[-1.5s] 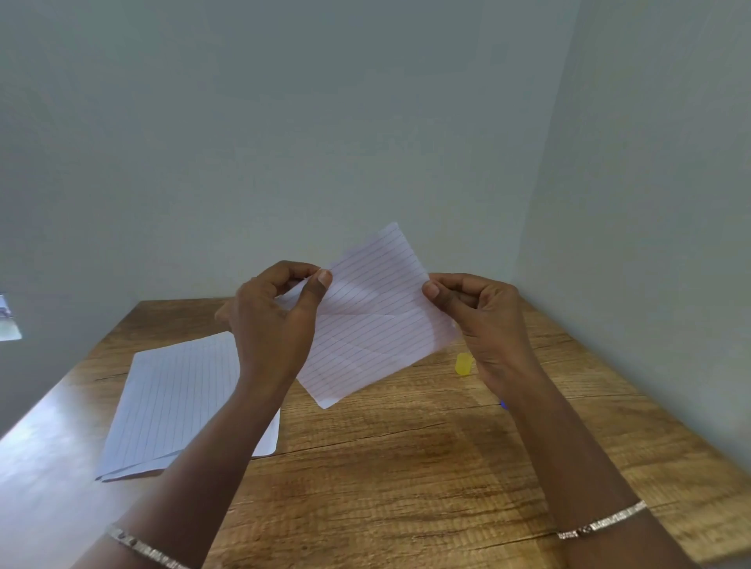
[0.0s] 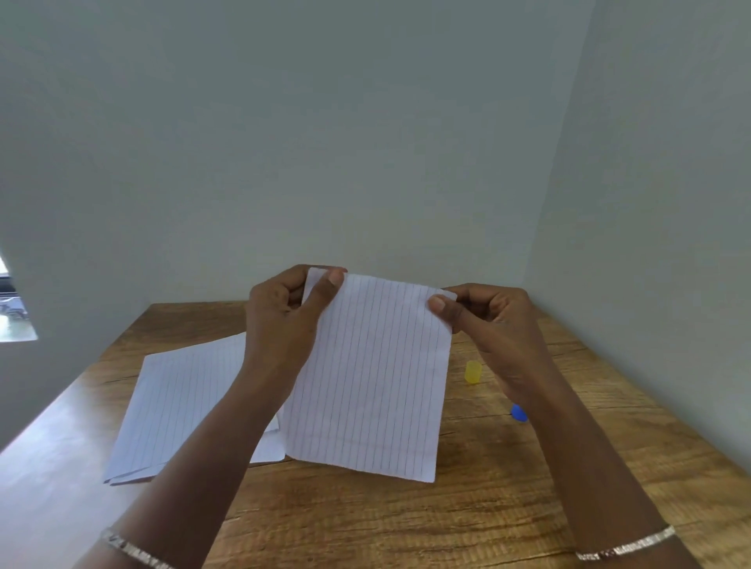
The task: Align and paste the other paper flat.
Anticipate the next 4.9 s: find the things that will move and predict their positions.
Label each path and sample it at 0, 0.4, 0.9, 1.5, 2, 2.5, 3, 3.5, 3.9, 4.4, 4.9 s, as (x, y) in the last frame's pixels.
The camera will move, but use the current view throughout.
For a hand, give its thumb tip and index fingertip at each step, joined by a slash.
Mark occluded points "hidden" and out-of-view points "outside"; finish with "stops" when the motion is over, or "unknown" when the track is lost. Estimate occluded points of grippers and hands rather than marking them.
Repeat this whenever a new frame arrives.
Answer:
lined paper sheet: (371, 373) (370, 370) (383, 385) (376, 404) (367, 383) (361, 362) (358, 348) (353, 334) (364, 318) (375, 303) (354, 319)
left hand: (334, 268)/(340, 279) (320, 278)/(324, 297) (345, 282)/(344, 285) (354, 291)/(349, 303) (327, 280)/(325, 294) (306, 277)/(307, 289) (291, 276)/(293, 292) (275, 277)/(285, 296) (292, 275)/(295, 292) (304, 282)/(308, 295) (301, 327)/(287, 306)
right hand: (440, 299)/(431, 301) (435, 298)/(426, 305) (423, 314)/(420, 319) (402, 329)/(401, 338) (404, 325)/(404, 339) (421, 316)/(426, 329) (429, 304)/(426, 314) (410, 324)/(411, 319) (430, 305)/(430, 298) (431, 316)/(441, 303) (423, 315)/(427, 312)

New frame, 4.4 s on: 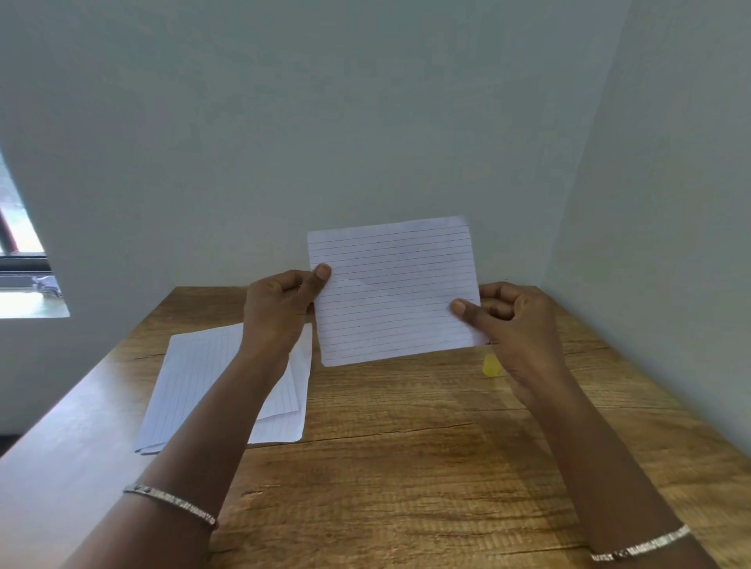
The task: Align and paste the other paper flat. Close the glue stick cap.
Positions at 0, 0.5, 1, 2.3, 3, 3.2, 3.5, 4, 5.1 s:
lined paper sheet: (397, 291) (376, 306) (305, 389) (314, 411) stops
blue glue stick: (556, 375) (556, 375) (556, 375) (556, 375) (523, 366) (467, 355) (441, 343) (436, 340) (435, 336)
left hand: (327, 267)/(330, 281) (323, 312)/(309, 291) (265, 430)/(233, 382) (270, 425)/(291, 404) (476, 346)/(475, 332) (462, 336)/(476, 335) (442, 328)/(454, 330) (442, 328)/(432, 333) (435, 326)/(433, 330)
right hand: (453, 306)/(462, 294) (444, 305)/(448, 302) (366, 346)/(368, 347) (415, 366)/(410, 361) (506, 371)/(502, 359) (460, 353)/(446, 355) (459, 362)/(434, 368) (457, 363)/(460, 360) (465, 338)/(446, 358)

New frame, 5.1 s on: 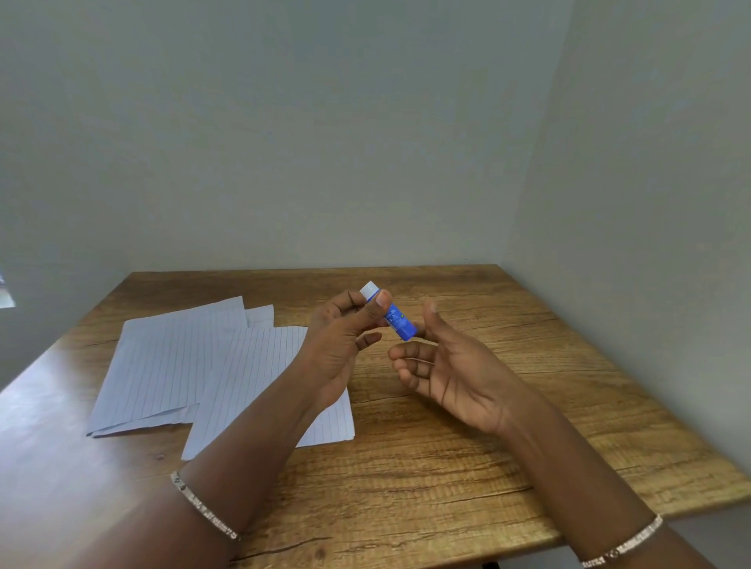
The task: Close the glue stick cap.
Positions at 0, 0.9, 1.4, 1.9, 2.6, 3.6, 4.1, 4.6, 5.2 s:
right hand: (416, 311)/(400, 331) (416, 312)/(403, 331) (413, 317)/(396, 333) (416, 311)/(399, 331) (408, 345)/(417, 328) (414, 333)/(411, 330) (416, 332)/(410, 326) (412, 340)/(414, 325) (415, 323)/(409, 327)

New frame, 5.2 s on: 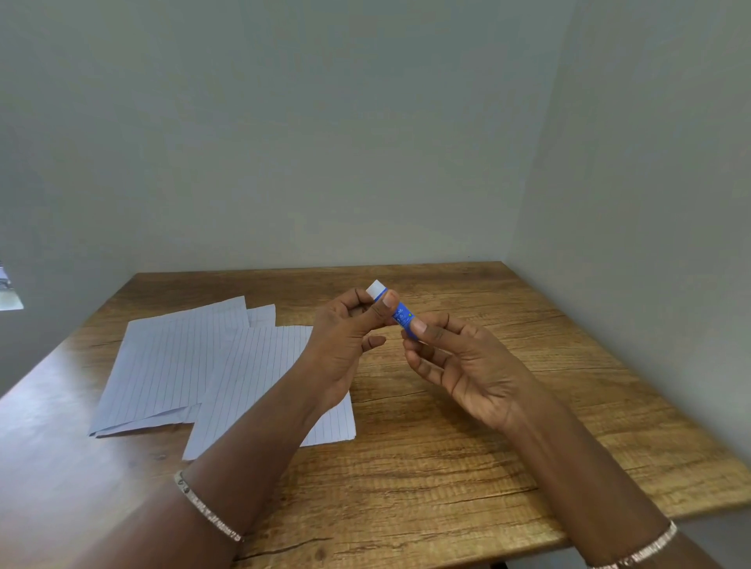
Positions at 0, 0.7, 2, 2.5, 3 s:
blue glue stick: (397, 310) (390, 310) (412, 337) (409, 340) (418, 349)
yellow glue stick cap: hidden (450, 336) (439, 315) (420, 307) (428, 319)
left hand: (393, 299)/(393, 302) (406, 309)/(387, 299) (426, 343)/(420, 322) (417, 330)/(426, 324) (424, 341)/(436, 338)
right hand: (415, 321)/(410, 325) (454, 292)/(458, 297) (434, 318)/(434, 306) (408, 364)/(415, 287) (400, 379)/(422, 301)

